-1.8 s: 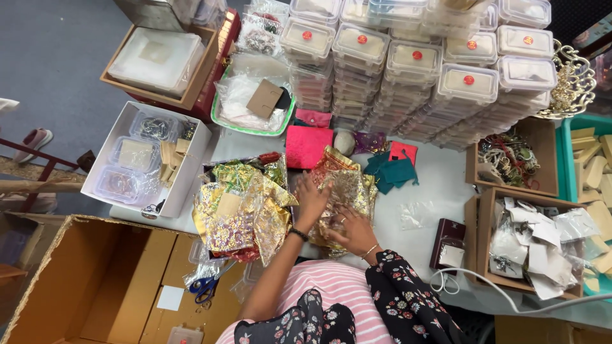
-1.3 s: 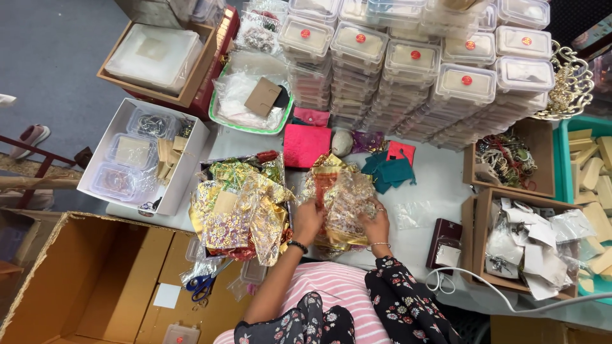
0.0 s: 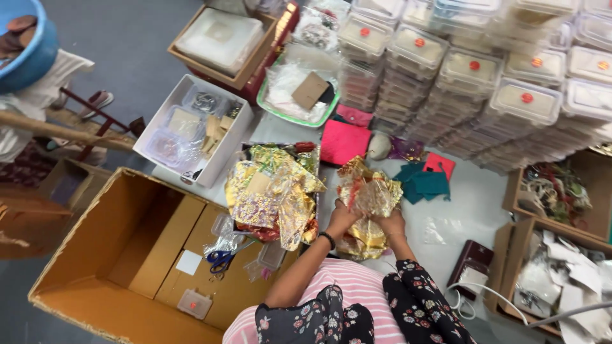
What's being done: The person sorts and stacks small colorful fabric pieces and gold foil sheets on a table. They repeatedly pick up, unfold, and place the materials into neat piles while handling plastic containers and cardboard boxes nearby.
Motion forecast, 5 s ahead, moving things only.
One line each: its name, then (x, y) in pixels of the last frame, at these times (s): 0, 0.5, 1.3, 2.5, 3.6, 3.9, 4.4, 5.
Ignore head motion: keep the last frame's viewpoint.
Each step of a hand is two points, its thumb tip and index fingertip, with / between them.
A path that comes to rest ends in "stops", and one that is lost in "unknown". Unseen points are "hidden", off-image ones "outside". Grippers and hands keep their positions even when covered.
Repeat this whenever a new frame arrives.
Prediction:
gold organza pouch: (295, 216) (304, 194) (371, 211) hidden hidden hidden hidden hidden
purple and gold organza pouch: (256, 208) (256, 208) (256, 208) (264, 188) (356, 206) (355, 214) (355, 214) hidden
small sheer patterned pouch: hidden hidden hidden (359, 186) (424, 167) stops
green and gold organza pouch: hidden hidden hidden (293, 167) (293, 167) (293, 167) (303, 169) (372, 204)
left hand: (365, 211)/(343, 202) (294, 185)/(290, 183) (360, 220)/(358, 206) (276, 197)/(243, 173) (364, 242)/(365, 232) (317, 194)/(310, 188) (305, 182)/(296, 163) (384, 208)/(370, 181)
right hand: (368, 214)/(385, 204) (370, 216)/(400, 191) (377, 190)/(389, 169) (370, 191)/(376, 177) (369, 209)/(374, 199) (362, 215)/(390, 189) (351, 214)/(355, 189) (371, 199)/(369, 196)

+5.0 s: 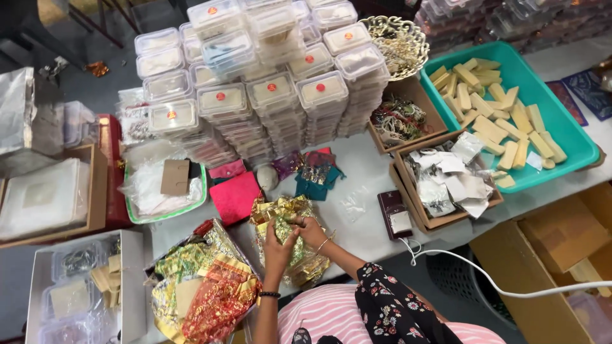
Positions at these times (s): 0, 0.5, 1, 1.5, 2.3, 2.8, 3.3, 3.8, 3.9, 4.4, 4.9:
red and gold organza pouch: (219, 301) (219, 301) (219, 301) (219, 301) (219, 301) (219, 282) (206, 220) (256, 231) (271, 237) (248, 218) (279, 229)
left hand: (297, 231)/(272, 218) (303, 250)/(265, 220) (278, 255)/(269, 245) (306, 259)/(294, 242) (297, 262)/(292, 247) (205, 275)/(180, 282) (208, 251)/(209, 243) (275, 257)/(285, 248) (252, 248)/(265, 229) (201, 214)/(209, 208) (257, 229)/(251, 216)
right hand: (289, 227)/(286, 224) (286, 220)/(283, 221) (279, 209)/(278, 204) (265, 229)/(261, 228) (272, 225)/(267, 224) (281, 267)/(264, 236) (289, 263)/(271, 232) (288, 232)/(286, 222) (291, 231)/(292, 218) (299, 246)/(285, 238) (293, 218)/(292, 218)

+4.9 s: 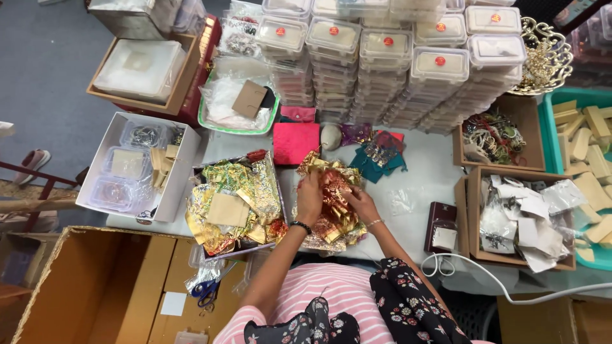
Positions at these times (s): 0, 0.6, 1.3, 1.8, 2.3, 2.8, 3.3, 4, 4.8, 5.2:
green and gold organza pouch: (256, 188) (256, 188) (256, 184) (325, 180) (326, 194) (327, 200) (327, 200) hidden hidden hidden
green and gold organza pouch: hidden (228, 178) (228, 178) (228, 178) (228, 178) (246, 178) (263, 150) (325, 193) (325, 204) (325, 204)
green and gold organza pouch: hidden hidden hidden hidden hidden hidden hidden (226, 173) (234, 179) (245, 168)
left hand: (317, 184)/(317, 170) (319, 230)/(328, 224) (268, 188)/(249, 186) (325, 209)/(327, 198) (308, 193)/(307, 189) (252, 179)/(238, 173) (270, 155)/(266, 152) (330, 237)/(330, 228) (230, 169)/(218, 177) (230, 164)/(234, 157)
right hand: (351, 189)/(349, 189) (343, 179)/(350, 175) (321, 224)/(328, 188) (332, 213)/(342, 189) (338, 208)/(333, 192) (328, 231)/(334, 185) (331, 211)/(339, 186) (339, 196)/(351, 175) (332, 219)/(328, 206) (338, 216)/(331, 206)

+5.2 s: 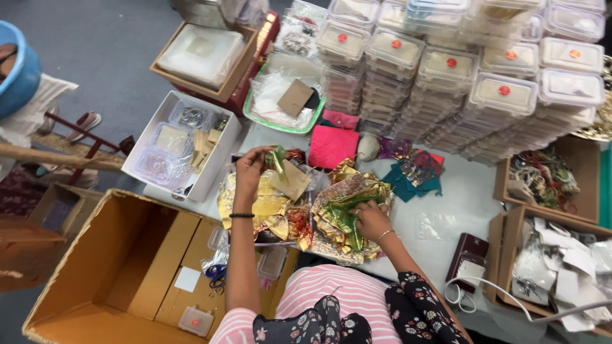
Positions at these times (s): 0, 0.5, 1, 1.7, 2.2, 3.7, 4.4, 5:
green and gold organza pouch: (276, 161) (357, 203) (352, 203) (353, 200) hidden hidden hidden hidden
gold organza pouch: (263, 199) (263, 199) (263, 199) (262, 175) (352, 196) hidden hidden hidden
sheer gold-trimmed pouch: hidden hidden hidden hidden (293, 173) (356, 202) (342, 203) (343, 203)
left hand: (262, 154)/(267, 148) (335, 211)/(349, 185) (335, 223)/(333, 206) (262, 161)/(258, 156) (347, 236)/(359, 232) (340, 200)/(352, 200) (323, 186)/(317, 180) (273, 175)/(263, 171)
right hand: (357, 224)/(352, 213) (377, 195)/(365, 190) (360, 205)/(357, 195) (345, 219)/(346, 205) (369, 203)/(369, 198) (359, 225)/(365, 201) (355, 219)/(353, 206) (349, 223)/(350, 209)

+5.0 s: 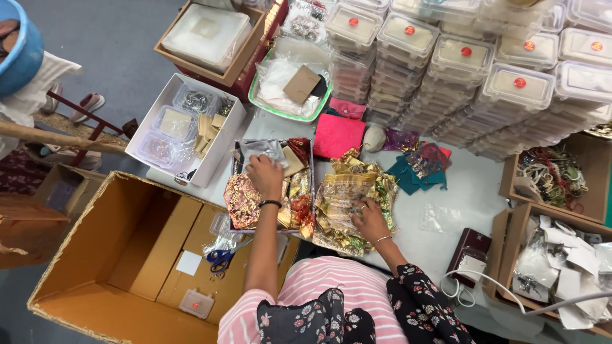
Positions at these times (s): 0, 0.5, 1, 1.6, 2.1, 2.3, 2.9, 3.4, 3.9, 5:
silver organza pouch: (262, 153) (264, 153) (263, 152) (261, 150) (358, 197) (345, 194) (348, 195) hidden hidden hidden
pink and gold organza pouch: (242, 200) (242, 200) (242, 200) (242, 200) (242, 200) (242, 200) (251, 193) (350, 202) (330, 213) (330, 213)
white and gold organza pouch: hidden hidden hidden hidden hidden hidden hidden (273, 190) (273, 190) (358, 205)
left hand: (276, 164)/(266, 159) (276, 167)/(268, 166) (276, 153)/(260, 147) (265, 155)/(253, 144) (362, 230)/(369, 210) (362, 236)/(364, 217) (239, 185)/(231, 186) (364, 230)/(363, 219) (322, 202)/(321, 191) (350, 240)/(348, 228)
right hand: (352, 216)/(353, 202) (353, 216)/(352, 202) (354, 217)/(353, 202) (353, 216)/(352, 201) (388, 202)/(390, 186) (362, 201)/(357, 190) (349, 204)/(346, 191) (402, 194)/(374, 183) (356, 202)/(353, 188) (412, 200)/(399, 183)

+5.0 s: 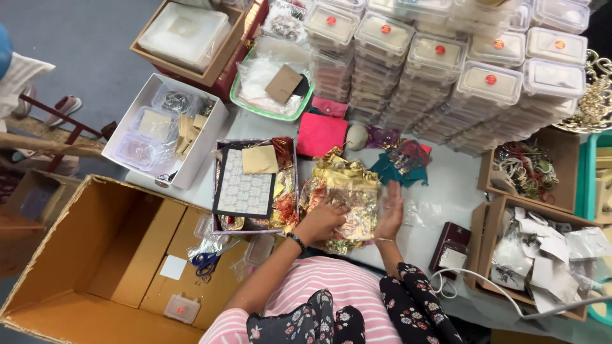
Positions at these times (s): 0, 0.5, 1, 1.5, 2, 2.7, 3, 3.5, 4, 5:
black-bordered patterned card: (245, 183) (245, 183) (245, 183) (245, 183) (243, 182) (142, 272) (186, 273) stops
gold organza pouch: (285, 182) (289, 179) (293, 155) (350, 194) (344, 193) (344, 193) (344, 193) hidden hidden hidden
cream and gold organza pouch: hidden hidden hidden hidden hidden (252, 167) (252, 167) (258, 156) (246, 161) (338, 193)
left hand: (342, 238)/(340, 226) (287, 180)/(285, 163) (287, 148)/(280, 143) (344, 202)/(349, 189) (274, 201)/(260, 168) (179, 275)/(174, 258) (256, 199)/(235, 188) (277, 173)/(277, 168) (232, 154)/(216, 156) (272, 182)/(265, 176)
right hand: (403, 198)/(390, 181) (342, 211)/(342, 195) (344, 210)/(341, 197) (390, 197)/(390, 182) (342, 214)/(344, 195) (346, 211)/(345, 194) (348, 208)/(346, 195) (349, 210)/(346, 197) (347, 213)/(344, 201) (348, 220)/(342, 209)

